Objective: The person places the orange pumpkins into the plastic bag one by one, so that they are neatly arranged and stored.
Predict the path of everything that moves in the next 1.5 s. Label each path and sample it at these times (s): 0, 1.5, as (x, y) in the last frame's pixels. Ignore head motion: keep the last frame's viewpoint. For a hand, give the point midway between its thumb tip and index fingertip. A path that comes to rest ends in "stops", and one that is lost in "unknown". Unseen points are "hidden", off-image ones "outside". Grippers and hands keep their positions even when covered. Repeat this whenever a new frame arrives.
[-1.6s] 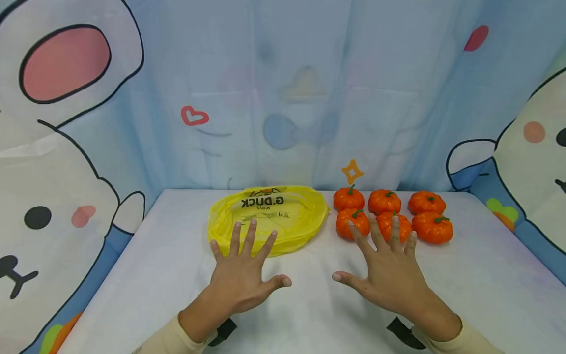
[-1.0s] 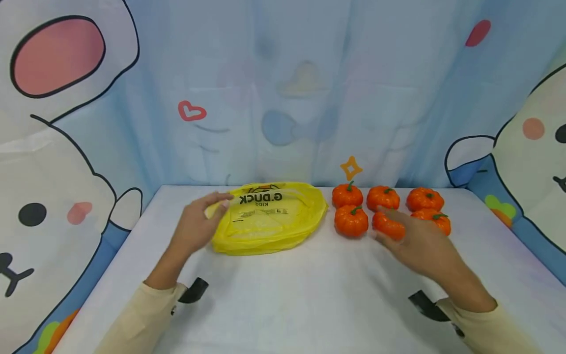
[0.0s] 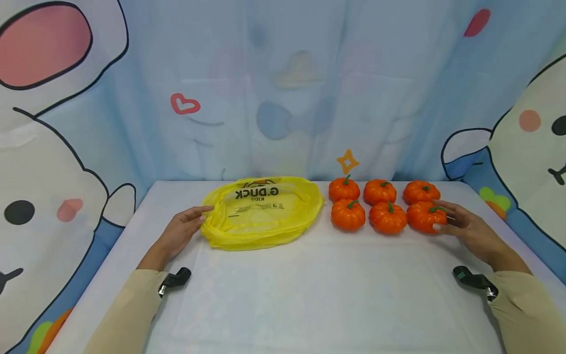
small orange pumpkin: (426, 217) (424, 195)
right hand: (442, 209) (443, 192)

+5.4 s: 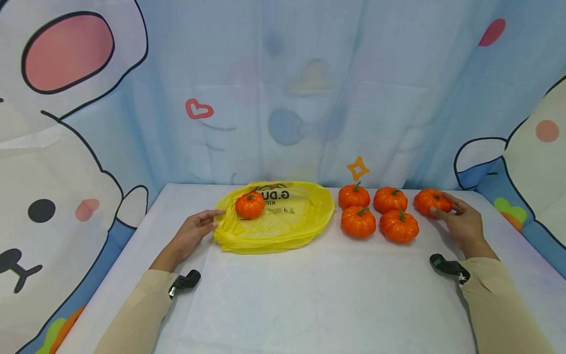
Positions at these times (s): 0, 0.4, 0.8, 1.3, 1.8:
small orange pumpkin: (432, 204) (432, 203) (436, 201) (426, 171) (333, 169)
right hand: (451, 199) (449, 200) (454, 195) (443, 170) (354, 168)

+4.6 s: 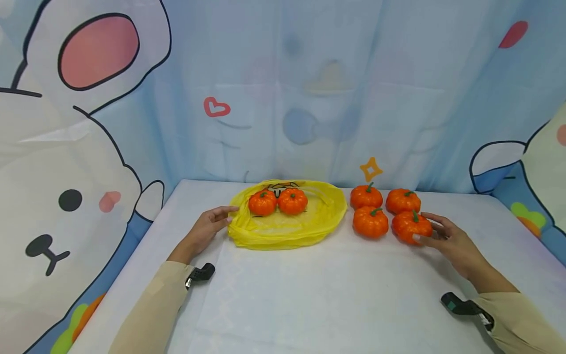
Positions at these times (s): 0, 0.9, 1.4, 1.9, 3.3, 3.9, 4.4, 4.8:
small orange pumpkin: (411, 228) (427, 217) (357, 191) (325, 194) (324, 202) stops
small orange pumpkin: (403, 202) (403, 202) (403, 202) (403, 202) (403, 202) (403, 202) (405, 201) (415, 191)
right hand: (429, 221) (441, 212) (375, 191) (341, 192) (399, 170) (430, 188) (419, 196) (431, 186)

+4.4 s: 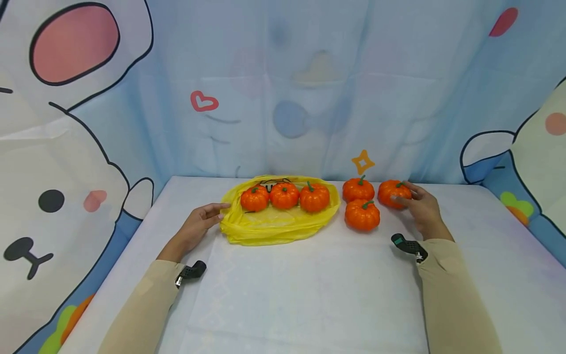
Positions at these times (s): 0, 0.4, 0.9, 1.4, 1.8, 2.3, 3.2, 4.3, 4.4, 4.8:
small orange pumpkin: (394, 195) (404, 185) (364, 158) (276, 189) (254, 216) (248, 221) stops
small orange pumpkin: (362, 215) (362, 215) (362, 215) (362, 215) (362, 215) (362, 215) (362, 215) (368, 211) (364, 205) (307, 201)
right hand: (410, 188) (422, 179) (385, 155) (297, 187) (274, 210) (269, 218) (389, 193) (381, 205) (379, 200) (324, 197)

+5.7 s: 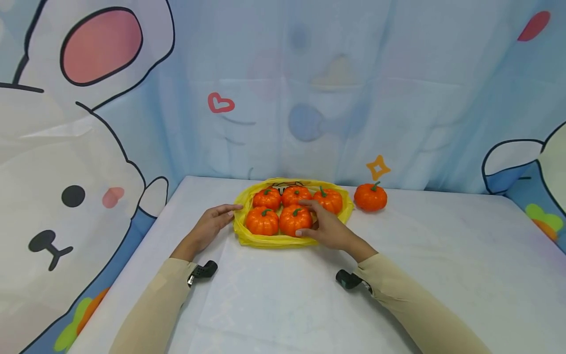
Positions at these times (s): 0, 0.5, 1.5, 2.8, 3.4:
small orange pumpkin: (371, 198) (371, 198) (371, 198) (342, 206) (330, 223)
right hand: (312, 215) (318, 215) (403, 177) (360, 205) (348, 219)

